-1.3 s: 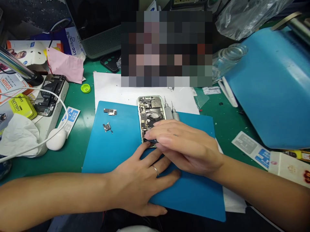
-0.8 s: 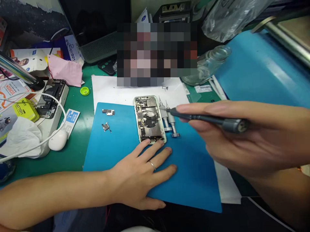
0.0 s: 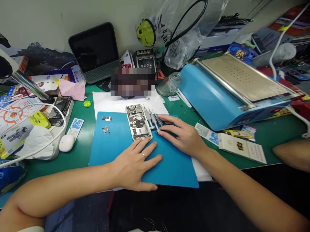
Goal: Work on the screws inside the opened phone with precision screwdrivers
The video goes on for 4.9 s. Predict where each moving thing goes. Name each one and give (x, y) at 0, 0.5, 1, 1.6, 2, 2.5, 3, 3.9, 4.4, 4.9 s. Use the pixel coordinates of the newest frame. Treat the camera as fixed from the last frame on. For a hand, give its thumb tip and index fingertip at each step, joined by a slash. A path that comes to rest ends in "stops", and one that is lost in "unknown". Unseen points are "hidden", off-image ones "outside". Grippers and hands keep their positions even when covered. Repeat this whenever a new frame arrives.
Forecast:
dark grey precision screwdriver: (159, 121) (160, 124) (160, 125) (161, 127) (161, 128) hidden hidden (157, 124) stops
silver-grey precision screwdriver: (154, 119) (154, 119) (154, 119) (154, 119) (154, 119) (158, 124) (158, 126) (179, 123) (183, 115) (180, 123)
right hand: (161, 131)/(159, 131) (163, 132)/(160, 132) (159, 134)/(155, 127) (163, 134)/(154, 126) (159, 136)/(155, 128) (157, 135)/(153, 131) (158, 135)/(155, 133) (183, 127)/(181, 122) (194, 115)/(193, 107) (172, 125)/(181, 118)

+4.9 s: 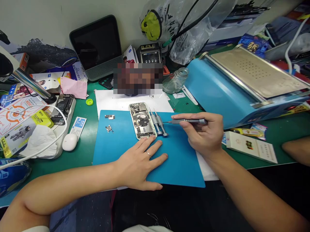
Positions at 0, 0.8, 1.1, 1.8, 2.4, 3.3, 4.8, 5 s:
silver-grey precision screwdriver: (186, 121) (194, 120) (148, 135) (153, 126) (169, 107) (166, 111) stops
left hand: (165, 192)/(167, 155) (165, 192)/(168, 157) (170, 203)/(173, 184) (172, 178)/(154, 174) (146, 131)/(144, 125) (145, 129)/(146, 128) stops
right hand: (178, 123)/(188, 116) (177, 127)/(196, 108) (143, 141)/(138, 136) (147, 132)/(148, 119) (162, 115)/(179, 90) (159, 118)/(173, 96) stops

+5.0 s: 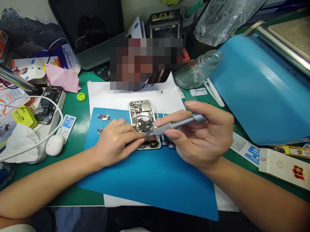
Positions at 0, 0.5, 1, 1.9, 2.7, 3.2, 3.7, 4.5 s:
silver-grey precision screwdriver: (174, 125) (173, 123) (172, 124) (172, 125) (163, 133) (155, 141) (154, 142) (152, 143)
left hand: (145, 139)/(144, 138) (143, 138)/(143, 137) (142, 137)/(143, 136) (143, 137)/(144, 136) (137, 137)/(135, 138) stops
right hand: (162, 133)/(191, 104) (163, 133)/(185, 101) (158, 131)/(188, 102) (161, 132)/(191, 105) (154, 138)/(170, 118) (149, 146)/(154, 132) (150, 146)/(151, 133) (151, 150)/(148, 135)

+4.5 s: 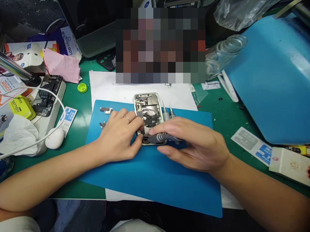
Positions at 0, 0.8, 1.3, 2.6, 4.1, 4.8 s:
silver-grey precision screwdriver: (161, 138) (160, 141) (159, 143) (169, 140) (185, 109) (177, 116)
right hand: (158, 146)/(160, 128) (178, 158)/(156, 135) (163, 143)/(150, 138) (166, 144)/(168, 134) (182, 101)/(170, 97) (173, 104)/(163, 103)

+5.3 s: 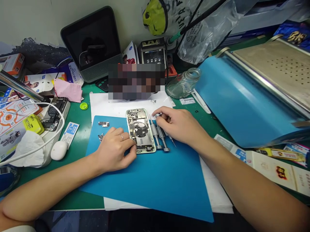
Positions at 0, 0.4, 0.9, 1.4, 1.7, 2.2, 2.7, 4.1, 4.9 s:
silver-grey precision screwdriver: (166, 128) (167, 128) (171, 129) (172, 119) (179, 107) (181, 115) (172, 125) (164, 126) (168, 133)
left hand: (135, 145)/(134, 149) (135, 145)/(134, 149) (135, 144)/(133, 149) (135, 144)/(133, 149) (136, 144)/(133, 149) (137, 144)/(133, 149) (137, 144)/(134, 148) (141, 150)/(143, 144) (142, 154)/(146, 140)
right hand: (159, 119)/(152, 118) (162, 118)/(155, 117) (164, 119)/(159, 119) (172, 110)/(166, 108) (182, 101)/(184, 102) (167, 108)/(170, 116) (189, 100)/(165, 126) (159, 110)/(177, 123) (153, 113)/(173, 125)

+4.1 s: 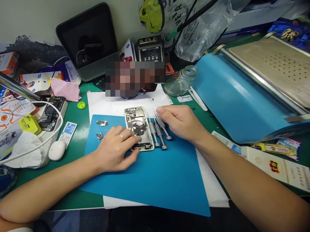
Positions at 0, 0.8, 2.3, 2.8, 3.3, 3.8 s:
silver-grey precision screwdriver: (162, 124) (166, 131) stops
left hand: (139, 148)/(141, 142) (141, 152)/(144, 138) (141, 150)/(143, 139) (141, 149)/(143, 139) (140, 150)/(142, 139) (144, 157)/(152, 140)
right hand: (156, 108)/(174, 121) (151, 111)/(171, 123) (154, 117)/(154, 119) (156, 113)/(159, 116) (152, 112)/(157, 116) (150, 113)/(152, 113)

